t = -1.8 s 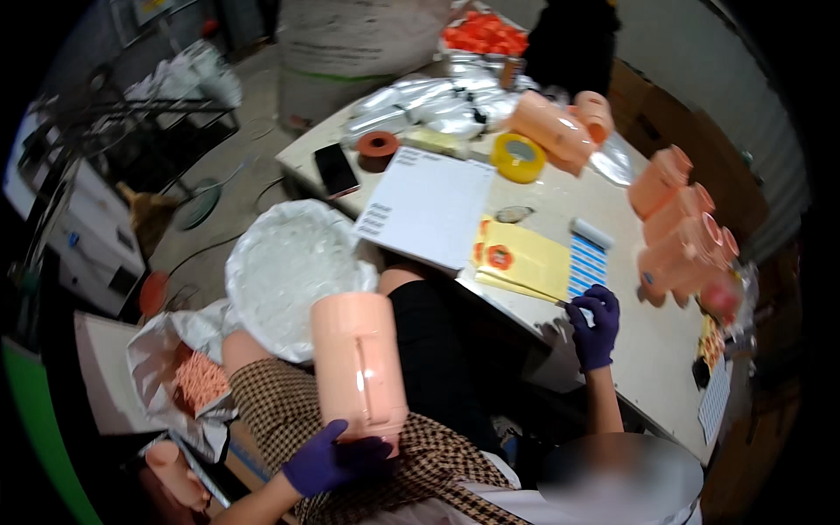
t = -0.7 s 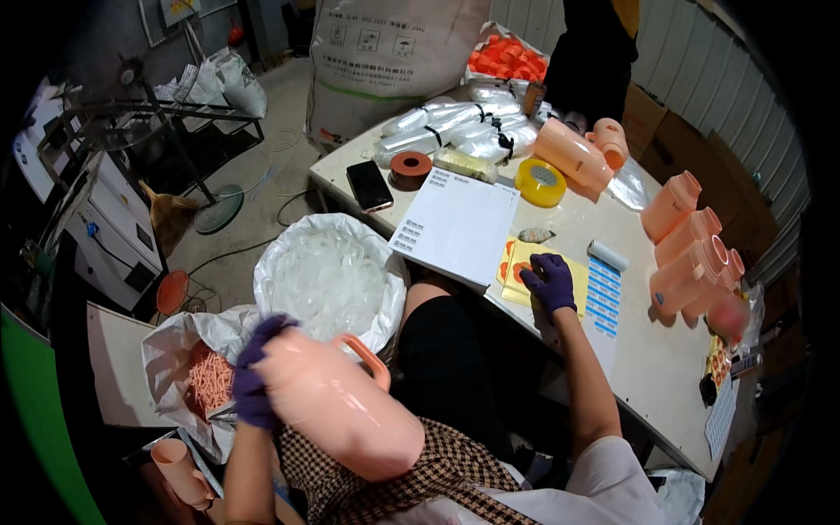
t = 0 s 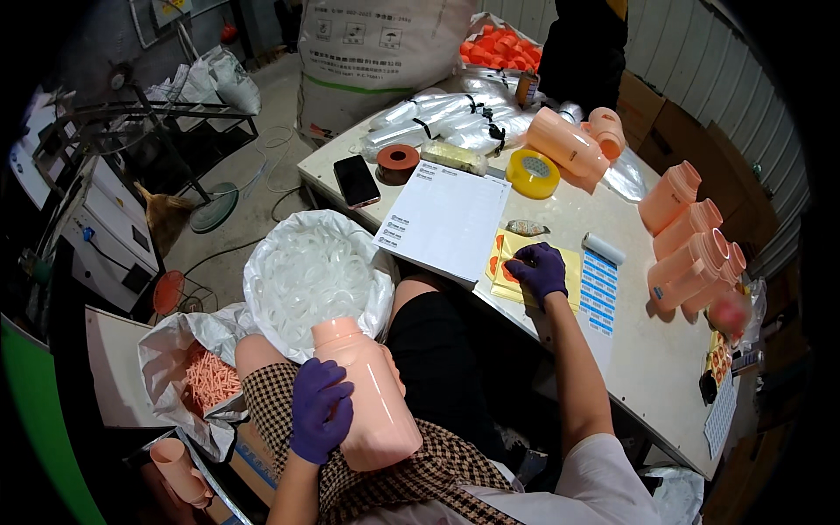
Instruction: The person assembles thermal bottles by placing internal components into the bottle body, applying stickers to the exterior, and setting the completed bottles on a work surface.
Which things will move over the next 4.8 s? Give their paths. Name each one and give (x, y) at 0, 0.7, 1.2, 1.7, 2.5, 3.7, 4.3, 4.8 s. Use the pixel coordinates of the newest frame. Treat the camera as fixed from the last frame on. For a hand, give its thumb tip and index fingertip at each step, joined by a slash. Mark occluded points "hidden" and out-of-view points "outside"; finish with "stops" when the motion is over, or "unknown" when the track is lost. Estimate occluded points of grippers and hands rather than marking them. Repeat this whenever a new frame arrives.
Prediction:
pink thermal bottle body: (366, 395) (362, 396) (360, 398) (349, 397) (349, 389) (349, 389) (345, 396) (342, 398)
small knife with wrapped handle: (528, 227) (528, 227) (528, 227) (528, 227) (436, 229) (435, 185) (399, 376) (384, 371)
orange flower-shaped sticker: (511, 272) (491, 311) (365, 402) (378, 396) hidden hidden hidden hidden
left hand: (340, 396)/(345, 386) (344, 396)/(319, 360) (332, 393)/(311, 359) (311, 332)/(310, 333) (393, 258)/(395, 248) (398, 254)/(404, 246) (333, 350)/(322, 318) (335, 363)/(321, 322)
right hand: (511, 265)/(520, 259) (509, 290)/(502, 286) (379, 388)/(371, 348) (473, 284)/(472, 259) (450, 240)/(439, 223) (442, 199)/(427, 184) (404, 378)/(372, 385) (390, 374)/(355, 382)

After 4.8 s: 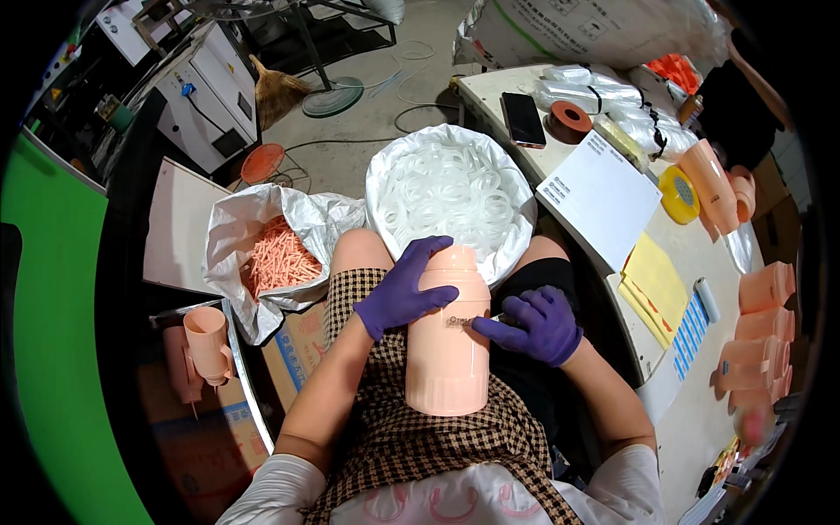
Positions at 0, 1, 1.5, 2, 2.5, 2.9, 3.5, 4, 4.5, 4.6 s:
pink thermal bottle body: (448, 333) (495, 354) (609, 385) (749, 397) (751, 383) stops
pink thermal bottle body: hidden hidden hidden hidden hidden hidden (250, 520) (250, 520) (232, 508) (227, 481)
small knife with wrapped handle: (499, 320) (599, 246) (631, 218) stops
yellow sticker backing sheet: (655, 282) (655, 282) (655, 282) (655, 282) (649, 271) (595, 371) hidden hidden hidden hidden
clear logo sticker with black text: (461, 322) (475, 389) hidden hidden hidden hidden hidden hidden hidden hidden
left hand: (450, 292)/(448, 244) (449, 330)/(452, 285) (539, 383)/(567, 362) (460, 320)/(466, 313) (475, 338)/(479, 330) (473, 342)/(476, 335) (377, 344)/(378, 331) outside (267, 499)/(257, 507) (259, 484)/(249, 485)
right hand: (503, 326)/(474, 322) (605, 202)/(623, 178) (635, 396)/(641, 375) (748, 404)/(752, 405) (645, 291)/(665, 277) (615, 368)/(616, 366) (580, 392)/(575, 374) (603, 371)/(596, 352) (606, 381)/(599, 359) (606, 388)/(597, 365)

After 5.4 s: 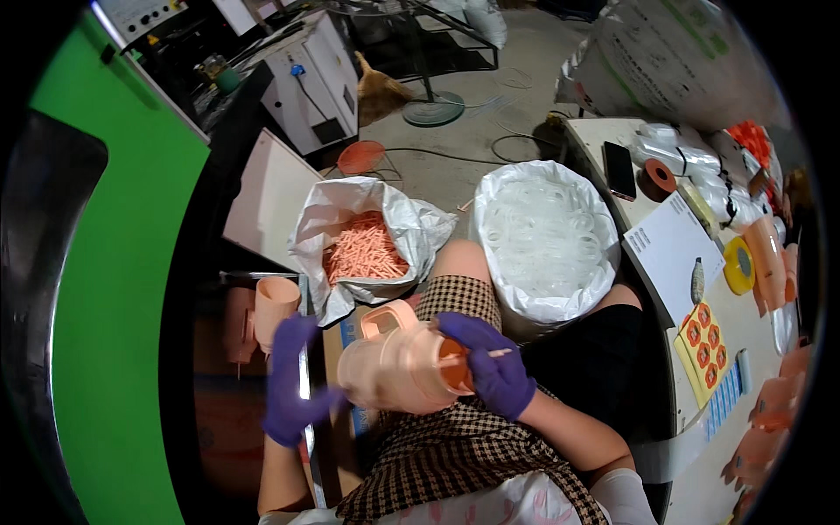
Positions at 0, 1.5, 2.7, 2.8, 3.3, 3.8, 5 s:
pink thermal bottle body: (400, 367) (352, 278) (376, 333) (406, 335) (558, 337) (552, 334) (516, 362)
left hand: (348, 387)/(317, 328) (381, 297)/(336, 254) (440, 366)/(425, 318) (439, 368)/(424, 324) (493, 413)/(506, 418) (470, 390)/(503, 406) (447, 394)/(472, 390)
right hand: (458, 357)/(441, 326) (546, 250)/(565, 251) (424, 364)/(413, 354) (417, 362)/(406, 365) (696, 423)/(710, 415) (699, 419)/(704, 420) (569, 301)/(560, 295)

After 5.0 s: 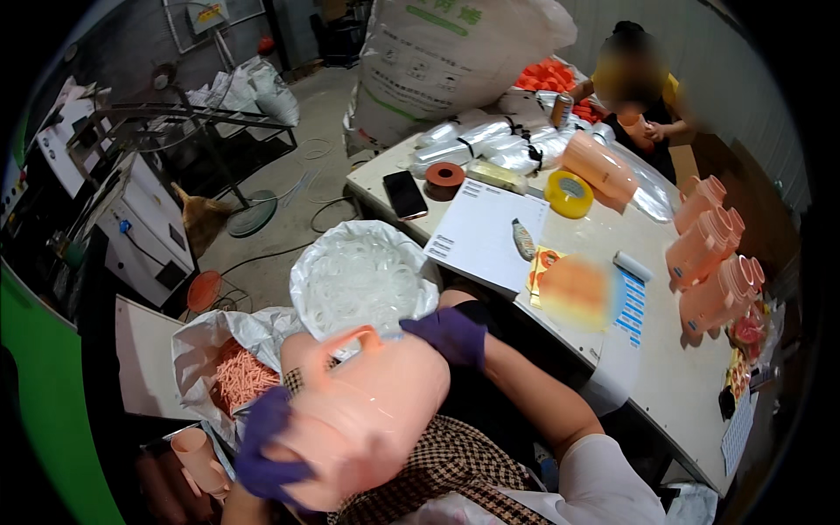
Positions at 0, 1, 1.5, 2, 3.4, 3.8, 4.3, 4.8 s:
pink thermal bottle body: (357, 417) (402, 391) (402, 391) (402, 391) (396, 394) (401, 387) (410, 400) (412, 400)
small knife with wrapped handle: (522, 239) hidden hidden (644, 238) (498, 370) (514, 307) (529, 226) (534, 165)
orange flower-shaped sticker: hidden hidden hidden (645, 218) (428, 401) hidden hidden hidden
left hand: (330, 465)/(337, 455) (484, 349)/(511, 321) (557, 331)/(572, 311) (539, 317)/(550, 303) (364, 336)/(360, 339) (404, 319)/(405, 320) (405, 320)/(396, 330) (396, 313)/(393, 314)
right hand: (408, 336)/(400, 335) (581, 267)/(580, 247) (583, 297)/(584, 288) (634, 269)/(638, 248) (502, 384)/(496, 357) (511, 216)/(511, 210) (503, 203)/(505, 201) (537, 180)/(535, 169)

